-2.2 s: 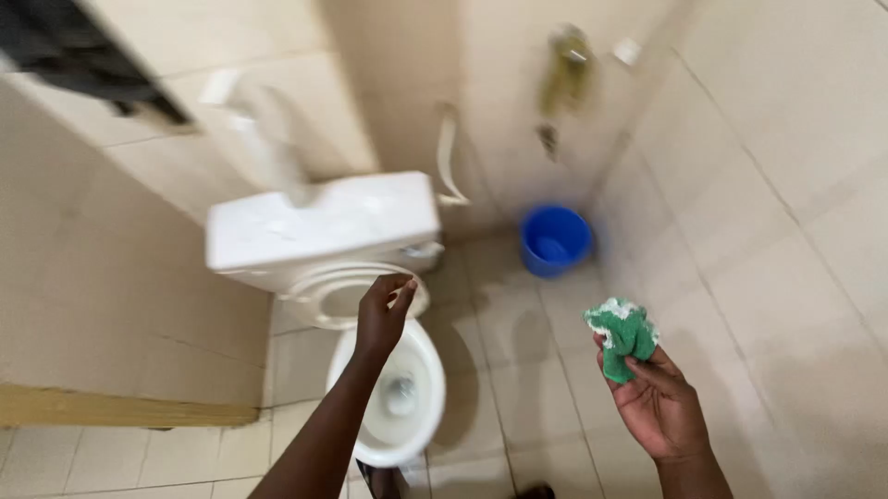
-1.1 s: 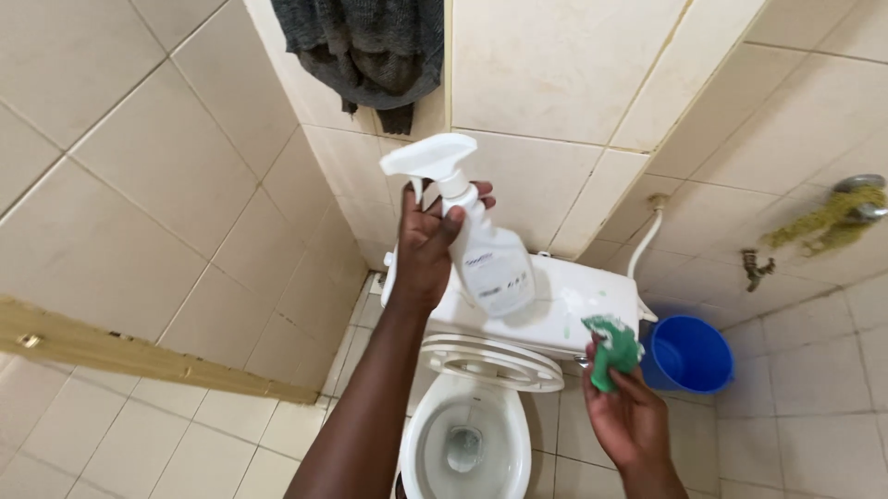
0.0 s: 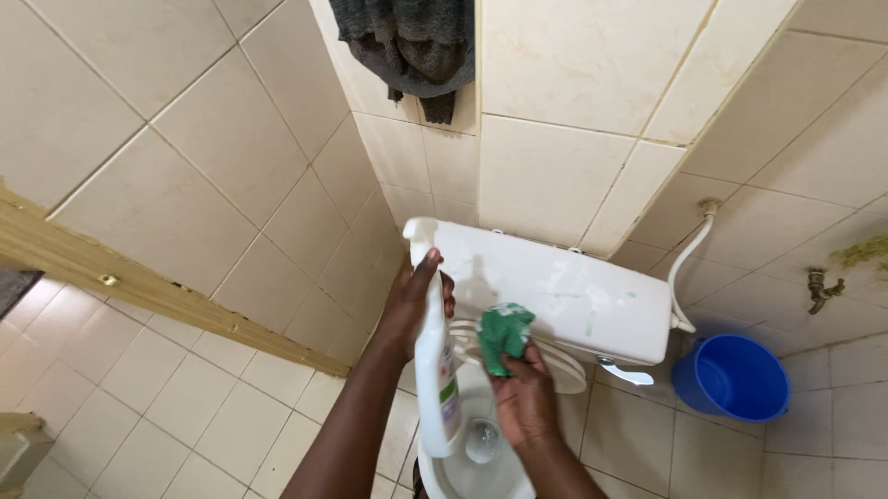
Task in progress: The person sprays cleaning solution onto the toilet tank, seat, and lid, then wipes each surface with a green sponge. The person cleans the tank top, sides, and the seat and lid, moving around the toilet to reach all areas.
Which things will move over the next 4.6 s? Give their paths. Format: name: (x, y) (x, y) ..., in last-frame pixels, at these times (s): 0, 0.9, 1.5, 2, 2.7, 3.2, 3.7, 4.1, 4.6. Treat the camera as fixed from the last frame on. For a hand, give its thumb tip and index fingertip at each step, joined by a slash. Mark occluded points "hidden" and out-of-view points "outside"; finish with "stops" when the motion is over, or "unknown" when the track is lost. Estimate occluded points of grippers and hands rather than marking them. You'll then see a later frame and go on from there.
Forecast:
green sponge: (504, 337) (496, 303) (466, 248) (433, 253) (459, 230) (446, 239) (443, 259) (445, 292) (475, 308)
white spray bottle: (434, 353) (364, 330) (359, 315) (361, 300) (359, 295) (352, 291) (360, 294) (366, 308) (378, 320)
left hand: (431, 253)/(443, 262) (396, 253)/(413, 279) (392, 242)/(413, 268) (393, 230)/(412, 257) (390, 226)/(405, 256) (377, 222)/(397, 249) (390, 228)/(409, 255) (403, 241)/(417, 274) (419, 253)/(436, 287)
right hand: (505, 362)/(508, 330) (504, 320)/(501, 293) (453, 276)/(452, 248) (404, 283)/(411, 249) (421, 259)/(451, 223) (403, 289)/(428, 241) (413, 296)/(420, 260) (430, 328)/(425, 289) (465, 354)/(460, 310)

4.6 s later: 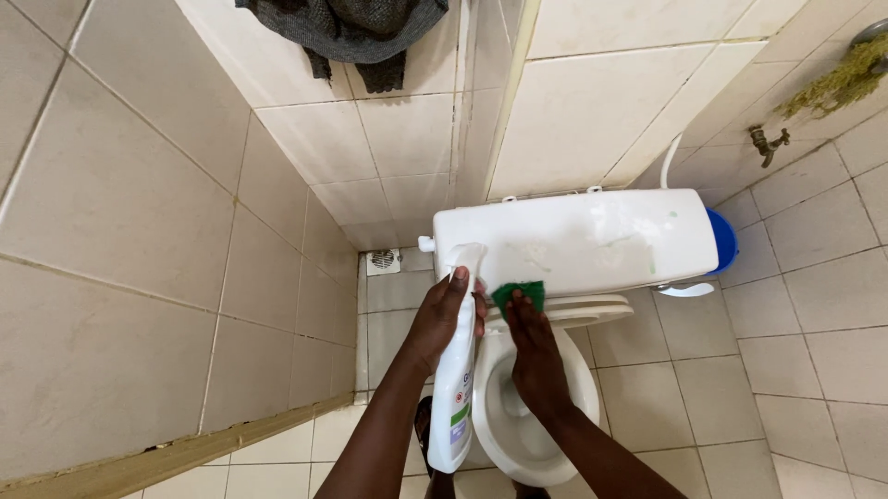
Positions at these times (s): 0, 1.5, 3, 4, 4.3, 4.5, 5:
green sponge: (519, 295) (495, 252) (476, 222) (521, 240) (471, 259) (519, 215) (475, 249)
white spray bottle: (455, 369) (429, 353) (416, 351) (408, 354) (415, 344) (413, 343) (415, 362)
left hand: (460, 268)/(485, 295) (416, 250)/(444, 276) (404, 252)/(420, 280) (397, 256)/(419, 297) (388, 252)/(417, 273) (398, 259)/(424, 278) (419, 254)/(444, 276)
right hand: (529, 347)/(505, 304) (466, 317)/(479, 255) (441, 279)/(459, 217) (480, 297)/(503, 232) (440, 318)/(452, 258) (482, 251)/(500, 211) (475, 270)/(456, 244)

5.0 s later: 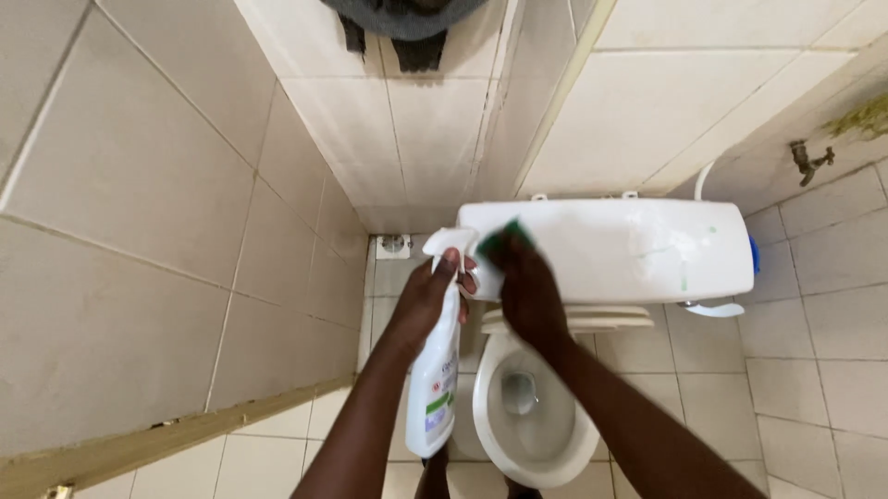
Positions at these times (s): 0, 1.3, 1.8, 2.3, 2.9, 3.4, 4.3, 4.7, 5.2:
green sponge: (504, 244) (493, 236) (493, 211) (601, 223) (556, 256) (542, 259) (715, 244) (668, 245) (672, 243)
white spray bottle: (436, 358) (425, 350) (433, 350) (470, 342) (511, 342) (584, 340) (576, 339) (582, 336) (563, 329)
left hand: (450, 247)/(471, 271) (444, 256)/(444, 286) (461, 253)/(457, 277) (504, 241)/(497, 276) (542, 236)/(537, 276) (655, 242)/(637, 279) (624, 234)/(611, 273) (630, 235)/(617, 273) (589, 221)/(584, 262)
right hand: (501, 266)/(484, 238) (464, 290)/(476, 231) (455, 259)/(478, 208) (541, 255)/(592, 215) (527, 296)/(547, 255) (571, 304)/(570, 274) (673, 258)/(709, 235) (627, 267)/(656, 235) (612, 283)/(653, 241)

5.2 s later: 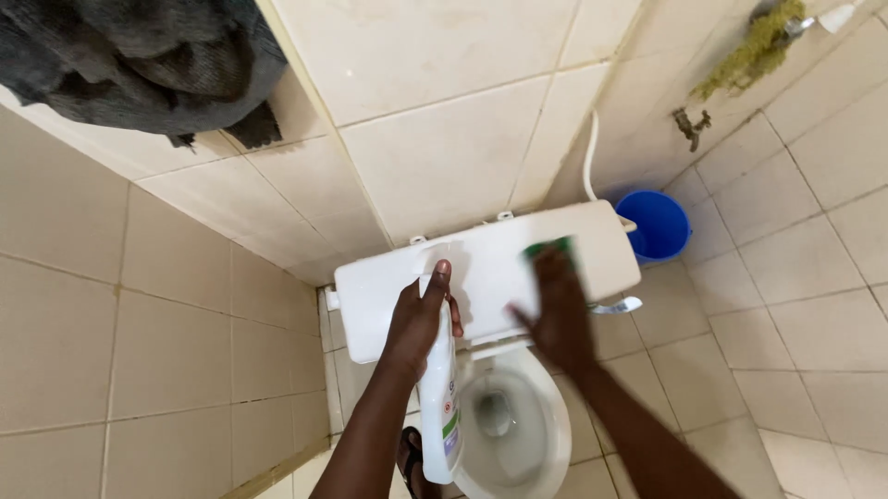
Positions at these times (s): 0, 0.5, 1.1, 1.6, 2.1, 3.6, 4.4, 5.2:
green sponge: (549, 255) (570, 236) (469, 285) (490, 275) (560, 223) (583, 237) (546, 254) (590, 224)
white spray bottle: (438, 381) (420, 383) (420, 387) (457, 376) (453, 369) (474, 358) (458, 405) (403, 451)
white toilet seat and lid: (497, 347) (497, 347) (497, 347) (497, 347) (497, 347) (497, 347) (495, 341) (499, 425)
left hand: (441, 264)/(452, 303) (410, 256)/(436, 292) (419, 261)/(439, 300) (482, 258)/(479, 299) (480, 263)/(474, 292) (504, 247)/(498, 287) (504, 369)/(478, 343) (420, 370)/(432, 370)
right hand: (504, 308)/(533, 257) (516, 275)/(552, 231) (459, 341)/(446, 283) (465, 349)/(463, 311) (520, 271)/(550, 224) (534, 265)/(570, 231) (522, 292)/(531, 250) (535, 235)/(576, 208)

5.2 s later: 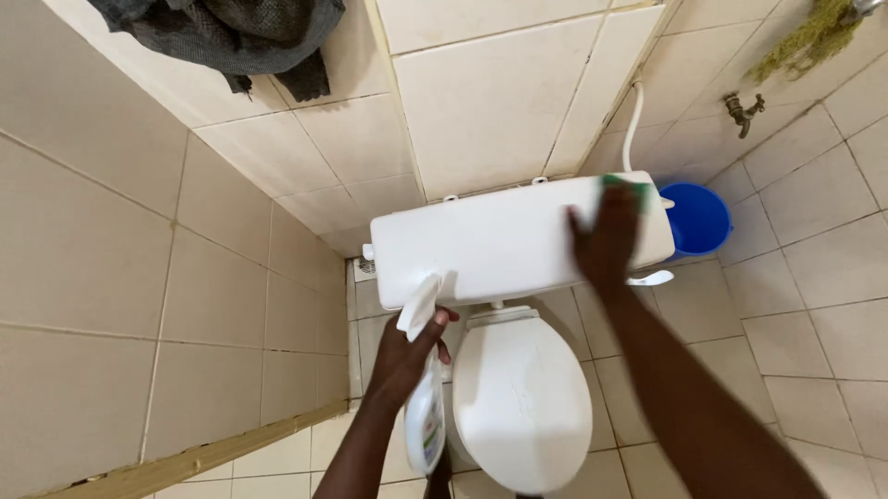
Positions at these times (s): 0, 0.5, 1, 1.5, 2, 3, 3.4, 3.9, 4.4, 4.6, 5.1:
green sponge: (623, 194) (616, 193) (530, 229) (544, 204) (532, 206) (429, 252) (553, 215) (565, 186) (524, 254) (641, 220) (478, 268)
white spray bottle: (425, 388) (381, 350) (400, 343) (384, 352) (363, 367) (353, 343) (390, 336) (469, 325) (473, 328) (470, 336) (440, 394)
left hand: (446, 313)/(456, 319) (388, 263)/(396, 245) (409, 247)/(425, 264) (387, 256)/(406, 282) (380, 272)/(397, 304) (366, 250)/(386, 285) (413, 244)/(418, 286) (517, 229)/(508, 278) (502, 241)/(507, 262) (500, 241)/(500, 287) (439, 303)/(452, 333)
right hand: (566, 204)/(610, 178) (559, 213)/(603, 182) (490, 281)/(515, 226) (508, 265)/(524, 204) (474, 248)/(516, 199) (393, 325)/(413, 260) (499, 258)/(536, 202) (524, 240)/(547, 189) (494, 303)/(504, 259) (621, 250)/(631, 215) (491, 300)/(459, 275)

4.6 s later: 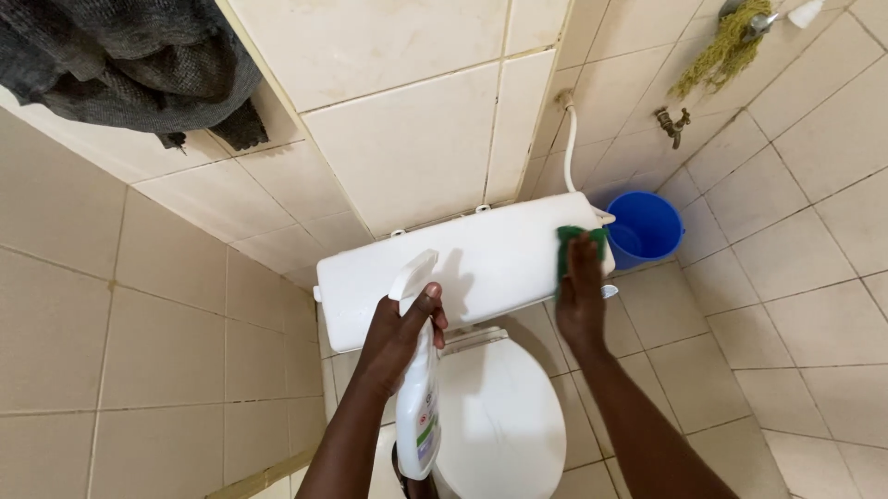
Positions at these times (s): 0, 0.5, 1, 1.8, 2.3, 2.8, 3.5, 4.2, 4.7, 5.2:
green sponge: (580, 245) (433, 303) (381, 321) (336, 303) (332, 310) (357, 299) (360, 278) (371, 309) (362, 282) (365, 222)
white spray bottle: (416, 381) (390, 445) (304, 496) (277, 408) (305, 365) (298, 372) (286, 375) (280, 381) stops
left hand: (439, 283)/(445, 326) (381, 351)/(401, 378) (307, 402)/(330, 414) (274, 351)/(296, 342) (291, 326)/(313, 325) (274, 332)/(306, 334) (260, 336)/(294, 337) (245, 344)/(286, 338) (243, 349)/(287, 344) (250, 357)/(296, 347)
right hand: (565, 275)/(570, 241) (449, 334)/(414, 313) (393, 355)/(369, 324) (326, 341)/(332, 303) (342, 335)/(325, 315) (348, 326)/(347, 300) (370, 327)/(361, 291) (367, 343)/(353, 314) (359, 314)/(343, 282) (354, 246)/(345, 231)

